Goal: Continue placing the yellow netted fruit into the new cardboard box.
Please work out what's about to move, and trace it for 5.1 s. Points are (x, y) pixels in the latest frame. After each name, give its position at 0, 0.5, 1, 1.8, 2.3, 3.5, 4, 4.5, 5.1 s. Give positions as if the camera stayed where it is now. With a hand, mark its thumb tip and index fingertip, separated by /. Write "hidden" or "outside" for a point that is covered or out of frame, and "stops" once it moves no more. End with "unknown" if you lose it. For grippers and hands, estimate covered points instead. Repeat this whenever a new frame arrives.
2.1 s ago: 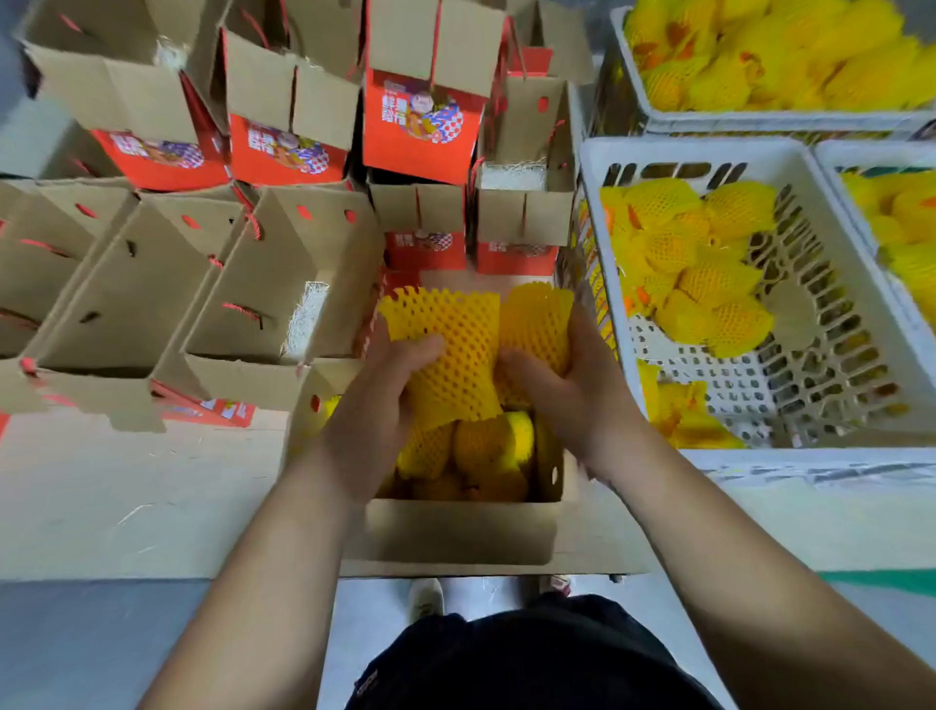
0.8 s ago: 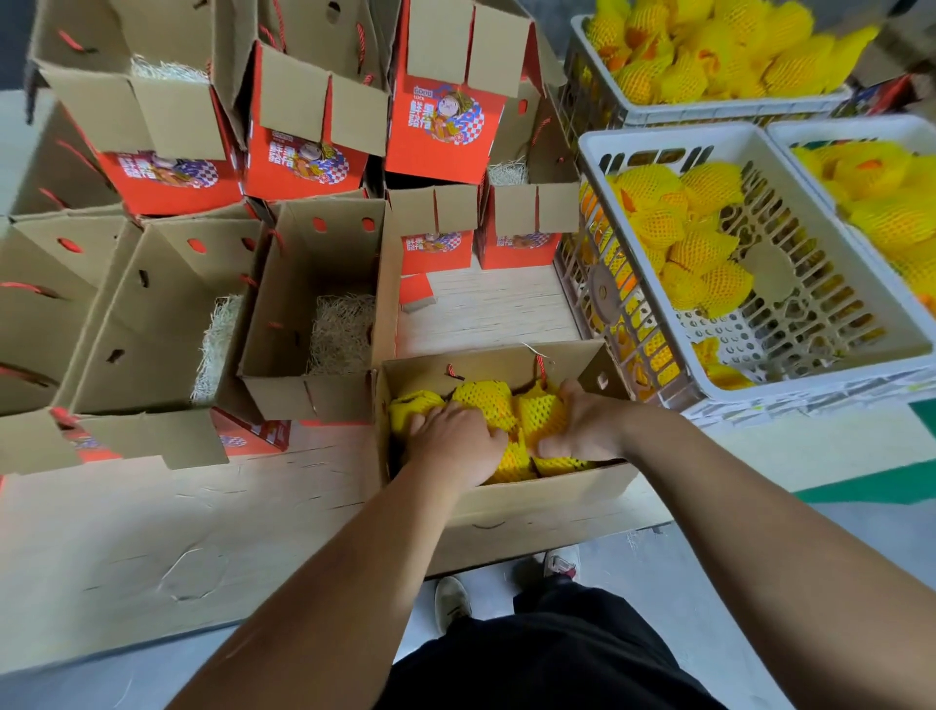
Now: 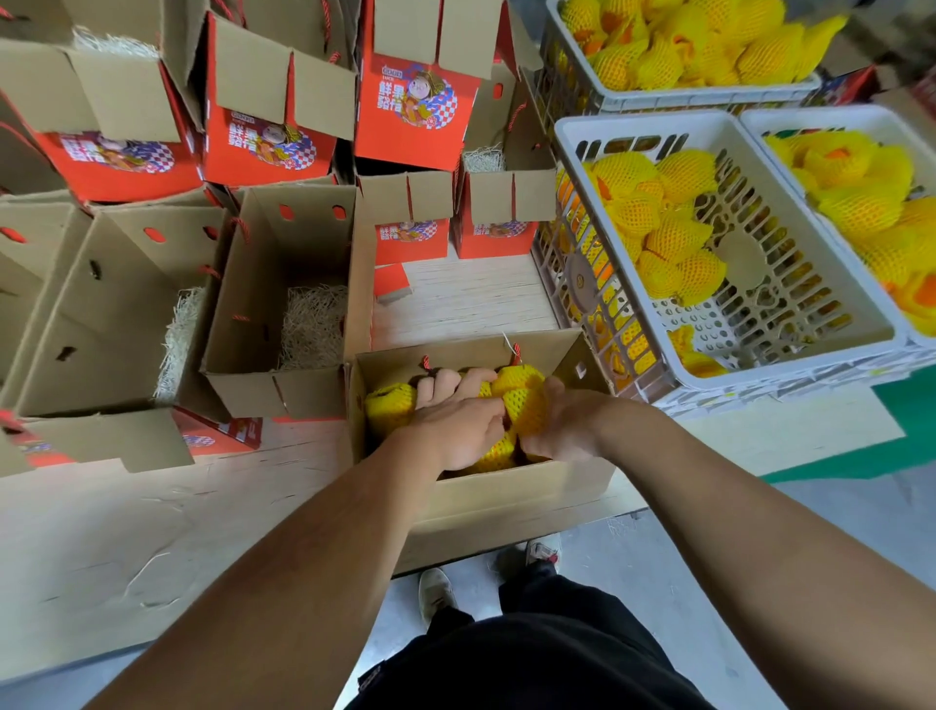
yellow netted fruit: hidden hidden hidden hidden hidden (676, 282) (675, 281) (674, 280) (703, 249)
yellow netted fruit: (679, 237) (679, 237) (679, 237) (679, 237) (679, 237) (679, 237) (670, 246) (667, 245) (702, 226)
left hand: (498, 415)/(497, 427) (485, 426)/(465, 440) (535, 404)/(520, 422) (667, 263)/(655, 280) (677, 282)/(649, 282) (700, 304)/(655, 250) (698, 302)/(653, 248) (699, 301)/(652, 249) (731, 273)/(690, 217)
right hand: (521, 438)/(544, 393) (525, 424)/(542, 390) (541, 396)/(545, 401) (697, 303)/(697, 255) (677, 322)/(677, 287) (652, 297)/(658, 288) (668, 278)/(680, 254) (637, 276)/(659, 237) (681, 241)/(716, 204)

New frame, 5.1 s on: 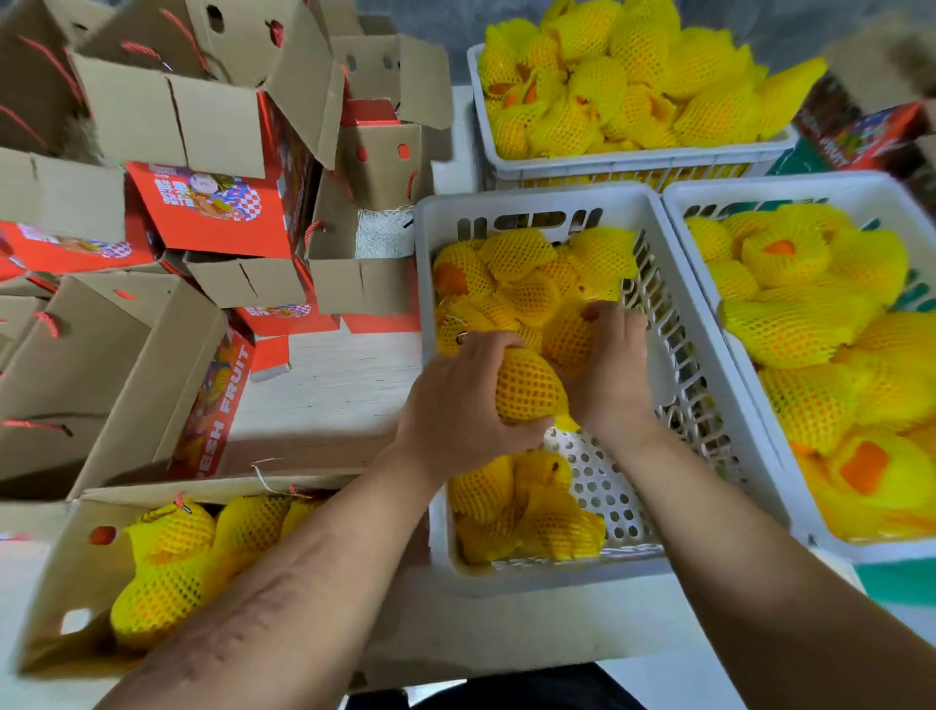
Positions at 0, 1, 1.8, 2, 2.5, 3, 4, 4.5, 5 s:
yellow netted fruit: (526, 386) (228, 549) (198, 556) (190, 558) (168, 563) (193, 536) (170, 556) stops
yellow netted fruit: (573, 337) (189, 581) (72, 615) (34, 603) (173, 548) (226, 538) (242, 542) stops
yellow netted fruit: (554, 398) (554, 398) (554, 398) (554, 398) (554, 398) (554, 398) (540, 383) (551, 397) (377, 418)
left hand: (556, 423)/(518, 343) (145, 617)/(176, 513) (64, 671)/(125, 544) (95, 635)/(86, 550) (106, 611)/(124, 551) (108, 576)/(142, 550) (509, 384)/(512, 381) (502, 391)/(501, 386) (397, 456)/(355, 370)
right hand: (534, 359)/(586, 314) (175, 616)/(225, 555) (127, 603)/(117, 561) (9, 653)/(45, 612) (144, 539)/(226, 522) (212, 546)/(276, 515) (528, 395)/(557, 354) (536, 413)/(549, 384) (379, 381)/(364, 395)

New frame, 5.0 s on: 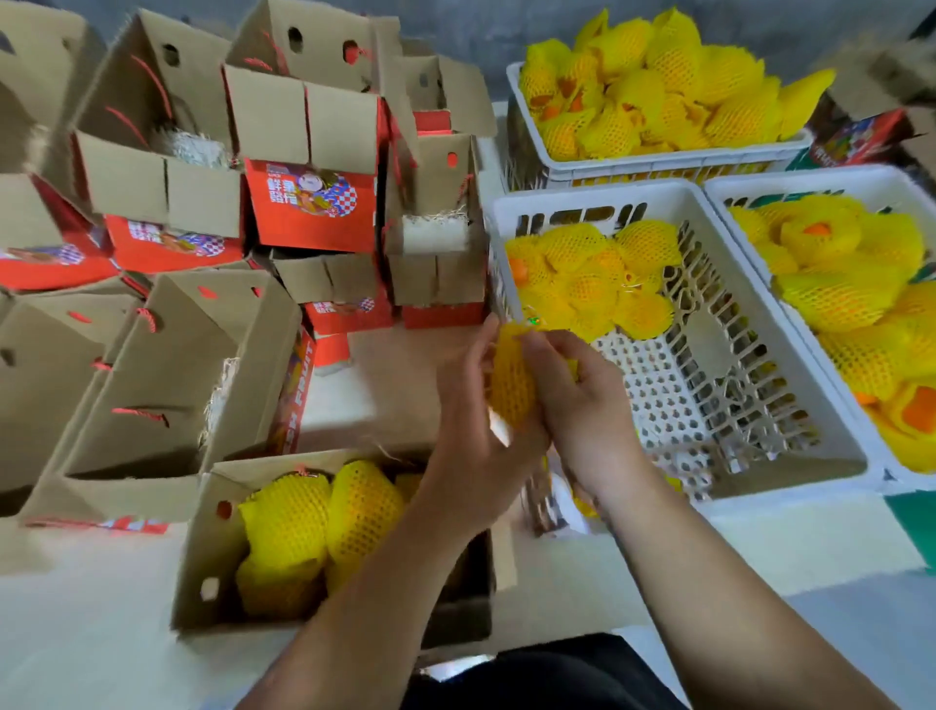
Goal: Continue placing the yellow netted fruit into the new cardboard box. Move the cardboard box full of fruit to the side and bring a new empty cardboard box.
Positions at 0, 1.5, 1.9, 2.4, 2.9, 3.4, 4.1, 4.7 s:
open cardboard fruit box: (336, 549) (313, 629) outside outside outside outside outside outside
yellow netted fruit: (512, 373) outside stops
left hand: (538, 404)/(499, 328) (84, 660)/(110, 680) outside unknown
right hand: (528, 335)/(513, 348) (476, 568)/(465, 569) (327, 600)/(325, 588) outside outside outside outside outside

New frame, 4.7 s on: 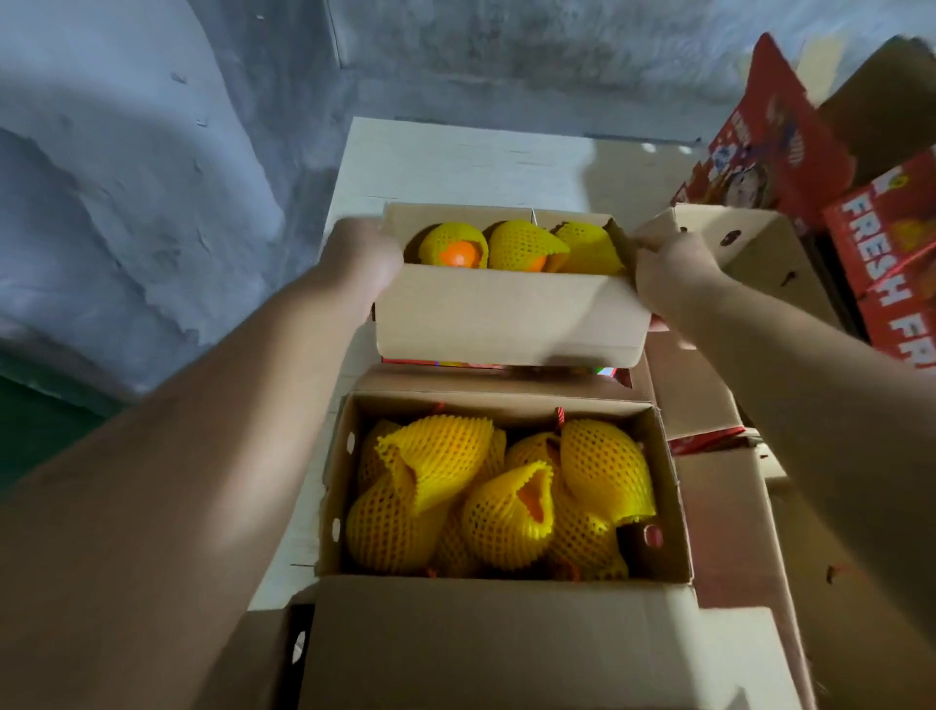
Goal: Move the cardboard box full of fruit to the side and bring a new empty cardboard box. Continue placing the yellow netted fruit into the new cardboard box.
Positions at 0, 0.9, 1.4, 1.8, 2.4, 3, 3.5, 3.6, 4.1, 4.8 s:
left hand: (371, 245)/(376, 231) outside outside outside outside outside outside outside outside outside
right hand: (640, 259)/(634, 256) outside outside outside outside outside outside outside outside outside

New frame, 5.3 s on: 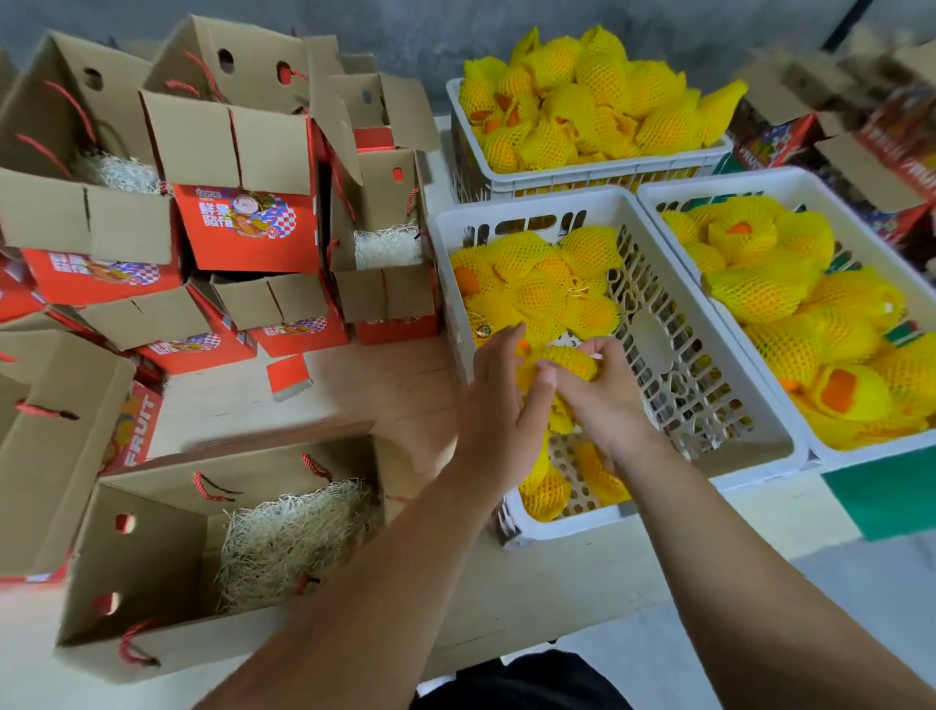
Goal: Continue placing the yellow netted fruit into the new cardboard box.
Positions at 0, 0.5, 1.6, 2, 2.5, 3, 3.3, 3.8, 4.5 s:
yellow netted fruit: (560, 373) (276, 474) (219, 523) (203, 537) (203, 537) (203, 537) (203, 537) (203, 537) (198, 519)
yellow netted fruit: (601, 471) (601, 471) (601, 471) (601, 471) (601, 471) (592, 422) (587, 393) (410, 393) (202, 551)
left hand: (553, 367)/(528, 327) (225, 458)/(262, 440) (110, 571)/(140, 558) (247, 502)/(263, 505) (543, 391)/(561, 379) (556, 400)/(558, 390) (581, 380)/(563, 360) (406, 372)/(401, 353) (212, 571)/(226, 558)
right hand: (544, 362)/(574, 354) (219, 437)/(245, 451) (179, 520)/(168, 527) (276, 480)/(248, 490) (570, 356)/(559, 365) (630, 459)/(637, 423) (576, 376)/(566, 388) (404, 327)/(401, 346) (183, 546)/(202, 538)

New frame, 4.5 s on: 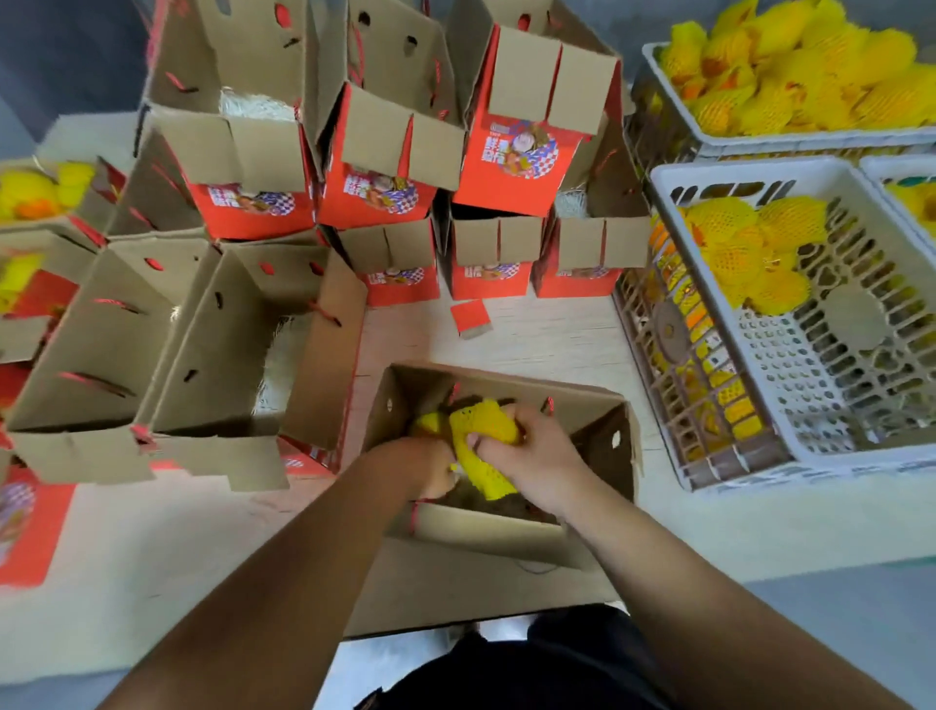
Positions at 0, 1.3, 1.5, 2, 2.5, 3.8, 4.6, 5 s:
yellow netted fruit: (429, 427) (423, 456) (423, 456) (423, 456) (423, 456) hidden hidden hidden
yellow netted fruit: hidden (774, 245) (752, 251) (763, 253) (769, 299) (425, 405) (416, 435) (411, 450)
yellow netted fruit: (720, 220) (720, 220) (720, 220) (720, 220) (728, 234) (522, 436) (468, 429) (467, 420)
left hand: (461, 469)/(457, 463) (787, 287)/(793, 286) (762, 306)/(750, 306) (778, 320)/(763, 238) (789, 324)/(753, 272) (448, 435)/(416, 375) (494, 456)/(468, 387) (425, 449)/(433, 420)
right hand: (474, 436)/(486, 432) (803, 285)/(791, 274) (752, 283)/(756, 254) (753, 258)/(755, 264) (724, 269)/(729, 207) (504, 417)/(507, 416) (458, 394)/(463, 405) (452, 419)/(468, 397)

